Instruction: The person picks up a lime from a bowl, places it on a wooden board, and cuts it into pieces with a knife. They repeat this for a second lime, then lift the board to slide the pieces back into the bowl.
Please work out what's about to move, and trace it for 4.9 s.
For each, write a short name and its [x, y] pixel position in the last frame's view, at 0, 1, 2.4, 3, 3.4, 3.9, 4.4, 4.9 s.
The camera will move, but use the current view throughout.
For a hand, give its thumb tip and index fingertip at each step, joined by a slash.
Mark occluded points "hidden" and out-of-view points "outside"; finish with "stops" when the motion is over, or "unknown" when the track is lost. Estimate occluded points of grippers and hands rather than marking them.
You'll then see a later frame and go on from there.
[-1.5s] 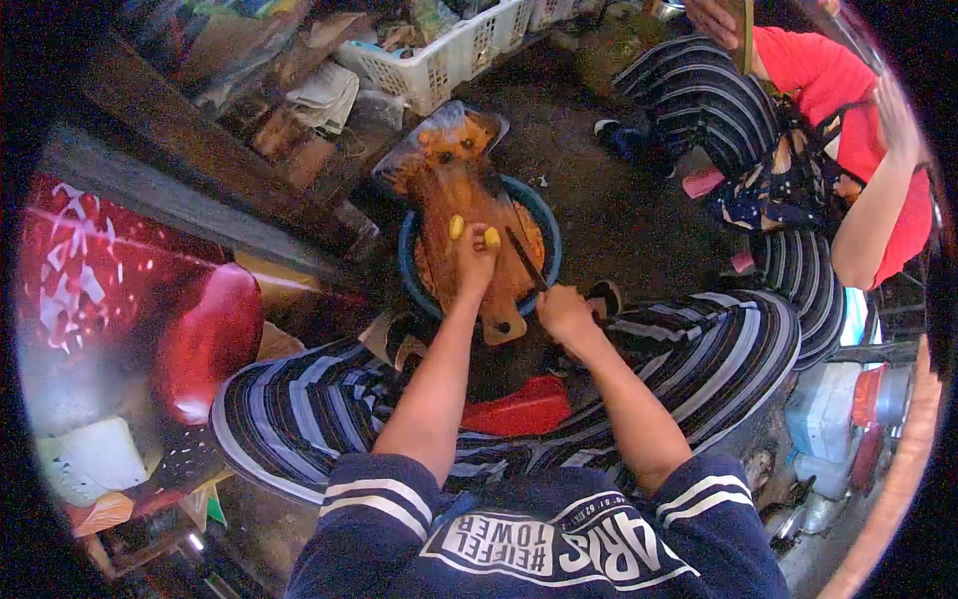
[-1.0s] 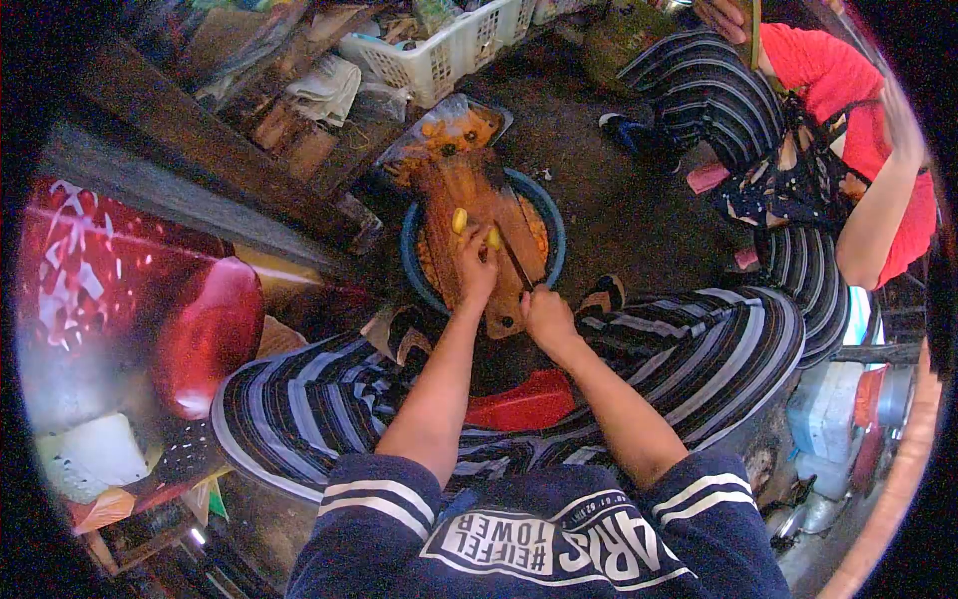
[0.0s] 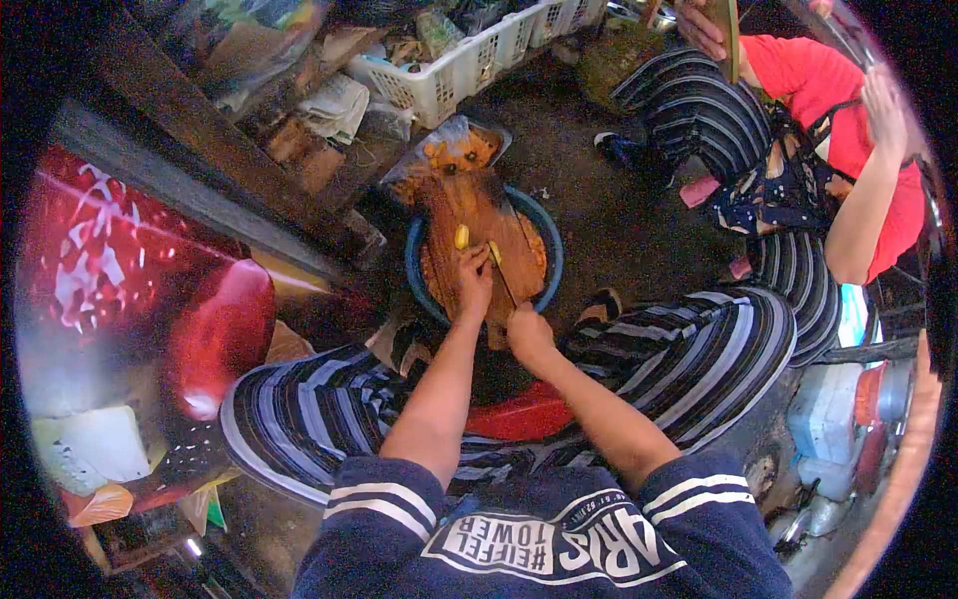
kitchen knife with wooden handle: [507, 286] [524, 274] [524, 276] [519, 277] [513, 283] [510, 285] [508, 288] [554, 284]
left hand: [489, 260]/[489, 248] [491, 262]/[492, 248] [487, 260]/[485, 251] [486, 261]/[482, 250] [485, 260]/[483, 250] [483, 259]/[483, 251] [457, 232]/[446, 226] [472, 241]/[468, 232]
right hand: [514, 313]/[523, 316] [534, 302]/[547, 303] [537, 304]/[549, 308] [529, 305]/[540, 308] [527, 309]/[539, 312] [524, 311]/[535, 315] [521, 310]/[532, 315] [562, 296]/[568, 312]

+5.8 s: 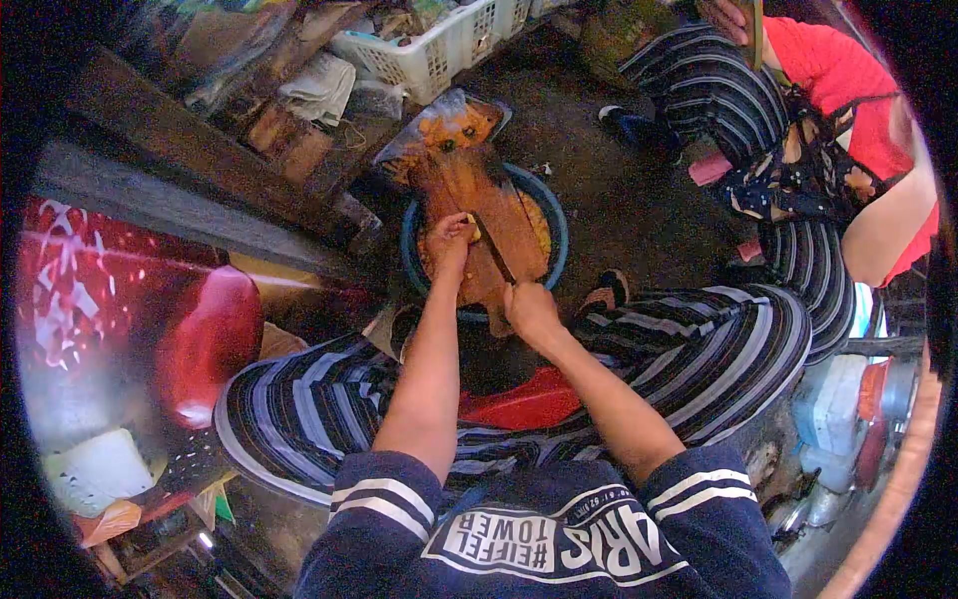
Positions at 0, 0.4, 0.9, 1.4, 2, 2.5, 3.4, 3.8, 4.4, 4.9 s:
kitchen knife with wooden handle: [500, 262] [498, 264] [492, 261] [512, 280] [546, 244] [517, 266] [510, 271] [504, 275] [526, 254] [523, 258]
yellow lime half: [473, 229] [473, 230] [472, 227] [467, 222] [496, 232] [492, 238] [490, 244] [490, 240] stops
left hand: [474, 226]/[467, 214] [473, 226]/[468, 215] [471, 227]/[472, 209] [470, 226]/[469, 218] [499, 235]/[492, 221] [488, 250]/[490, 228] [482, 254]/[483, 235] [481, 253]/[482, 238] [496, 247]/[486, 232] [484, 245]/[485, 232]
right hand: [506, 287]/[520, 300] [503, 289]/[515, 305] [495, 286]/[507, 297] [519, 318]/[529, 325] [551, 272]/[563, 280] [529, 298]/[540, 302] [521, 299]/[532, 306] [516, 314]/[520, 314] [537, 282]/[548, 284] [538, 287]/[550, 290]

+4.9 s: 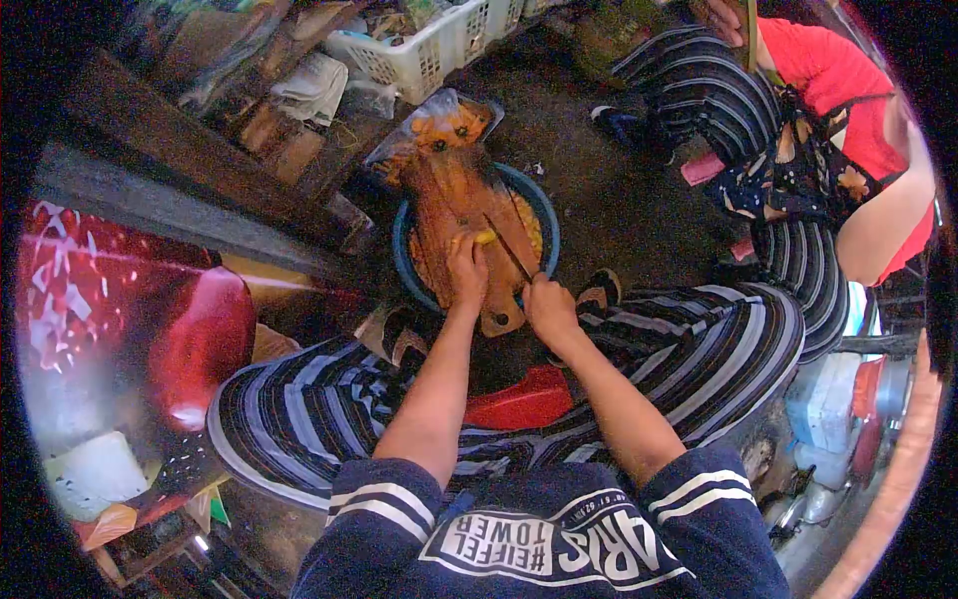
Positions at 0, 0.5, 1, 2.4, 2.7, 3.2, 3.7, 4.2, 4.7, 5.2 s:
kitchen knife with wooden handle: [515, 258] [509, 254] [500, 259] [580, 289] [544, 241] [552, 201] [550, 188] [549, 193] [555, 191] [550, 183]
wooden cutting board: [472, 232] [472, 232] [472, 232] [472, 233] [474, 229] [484, 197] [487, 181] stops
left hand: [476, 245]/[477, 232] [480, 244]/[476, 234] [471, 245]/[470, 240] [426, 243]/[415, 237] [423, 223]/[434, 223] [530, 252]/[536, 250] [502, 272]/[497, 267] [480, 285]/[475, 271] [490, 255]/[481, 237] [491, 237]/[481, 217]
right hand: [530, 287]/[542, 290] [522, 283]/[531, 291] [511, 285]/[522, 295] [585, 280]/[592, 296] [534, 265]/[558, 280] [533, 226]/[546, 235] [532, 210]/[544, 220] [532, 213]/[543, 221] [537, 207]/[548, 218] [534, 203]/[547, 213]

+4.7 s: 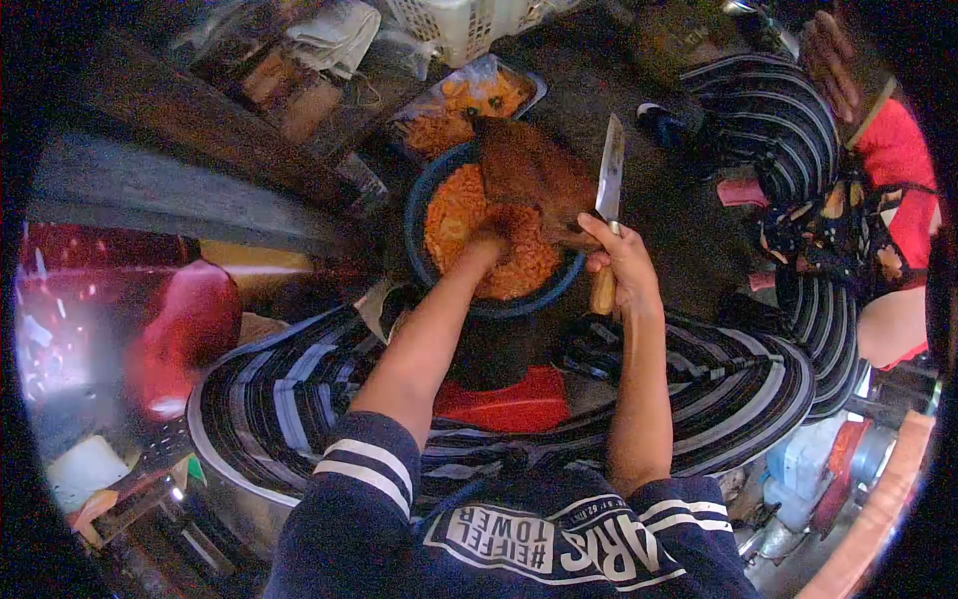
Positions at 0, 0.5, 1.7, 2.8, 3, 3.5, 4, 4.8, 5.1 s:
kitchen knife with wooden handle: [608, 204] [603, 192] [602, 205] [601, 210] [601, 217] [577, 257] [577, 267] stops
wooden cutting board: [537, 178] [530, 170] [536, 177] [533, 181] [535, 182] [539, 207] [538, 212] [534, 216] [531, 218]
round yellow lime: hidden hidden hidden [481, 244] [464, 248] [452, 245] [452, 271] [445, 259] [494, 246]
left hand: [508, 240]/[501, 219] [514, 222]/[506, 199] [493, 280]/[491, 242] [475, 233]/[462, 218] [457, 218]/[452, 215] [452, 203]/[447, 205] [460, 212]/[443, 210] [457, 202]/[448, 204] [499, 195]/[486, 183]
right hand: [585, 218]/[593, 230] [582, 212]/[593, 225] [581, 218]/[589, 229] [581, 229]/[588, 237] [580, 238]/[587, 245] [568, 287]/[576, 290] [567, 294]/[573, 294] stops

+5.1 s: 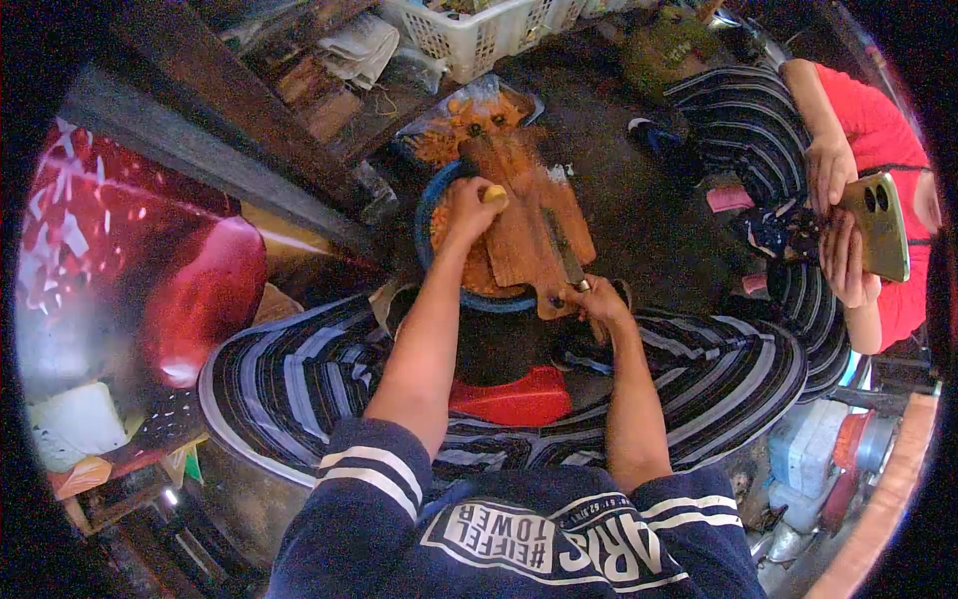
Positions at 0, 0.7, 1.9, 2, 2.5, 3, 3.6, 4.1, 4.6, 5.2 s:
kitchen knife with wooden handle: [572, 265] [571, 265] [569, 269] [569, 270] [542, 284] [539, 276] [561, 251] [546, 248] [534, 248] [528, 250]
wooden cutting board: [528, 219] [528, 217] [526, 218] [526, 218] [509, 234] [497, 238] stops
round yellow lime: [494, 195] [458, 218] stops
round yellow lime: hidden hidden [457, 218] [457, 217] [481, 173] [483, 182] [487, 177] [502, 215] stops
left hand: [500, 197]/[487, 188] [464, 222]/[465, 206] [464, 223]/[446, 218] [462, 215]/[451, 219] [481, 167]/[475, 161] [469, 183]/[468, 175] [484, 180]/[478, 163] [500, 211]/[504, 195] [505, 219]/[495, 205] [502, 218]/[495, 215]
right hand: [561, 295]/[565, 290] [561, 292]/[568, 294] [560, 298]/[566, 299] [559, 298]/[567, 298] [533, 314]/[543, 315] [532, 298]/[547, 291] [557, 275]/[568, 270] [542, 276]/[551, 275] [539, 272]/[548, 273] [537, 277]/[547, 282]

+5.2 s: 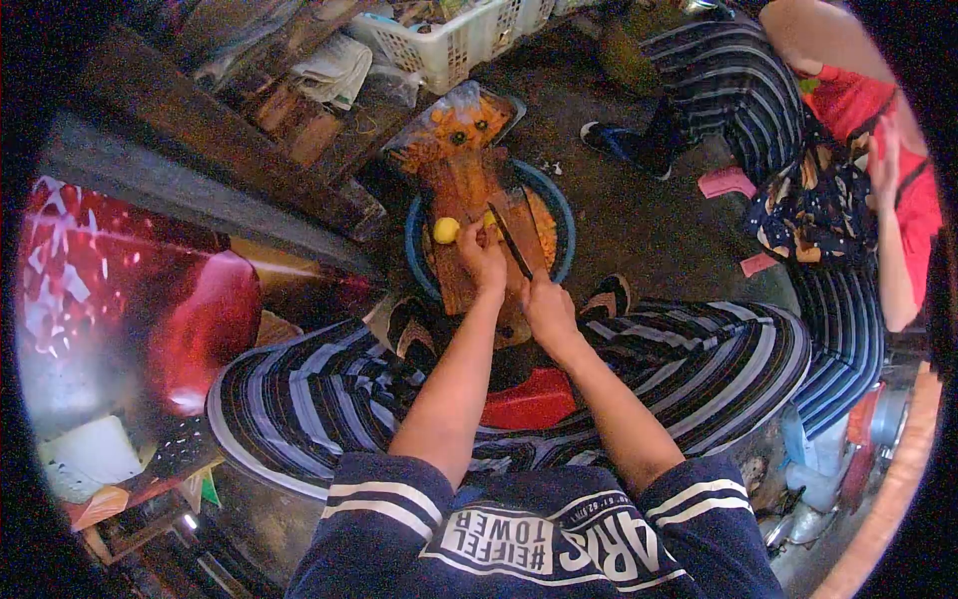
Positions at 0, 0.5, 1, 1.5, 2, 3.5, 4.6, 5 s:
kitchen knife with wooden handle: [518, 255] [511, 247] [510, 260] [539, 269] [530, 254] [542, 261] [521, 264] [516, 266]
left hand: [490, 225]/[483, 222] [490, 221]/[483, 219] [487, 223]/[479, 217] [488, 212]/[473, 201] [495, 216]/[488, 208] [498, 222]/[490, 210] [495, 246]/[487, 223] [491, 244]/[484, 226]
right hand: [529, 281]/[540, 285] [525, 282]/[531, 281] [521, 293]/[525, 283] [556, 299]/[561, 304] [538, 285]/[551, 288] [555, 287]/[565, 293] [532, 291]/[543, 297] [530, 300]/[539, 305]

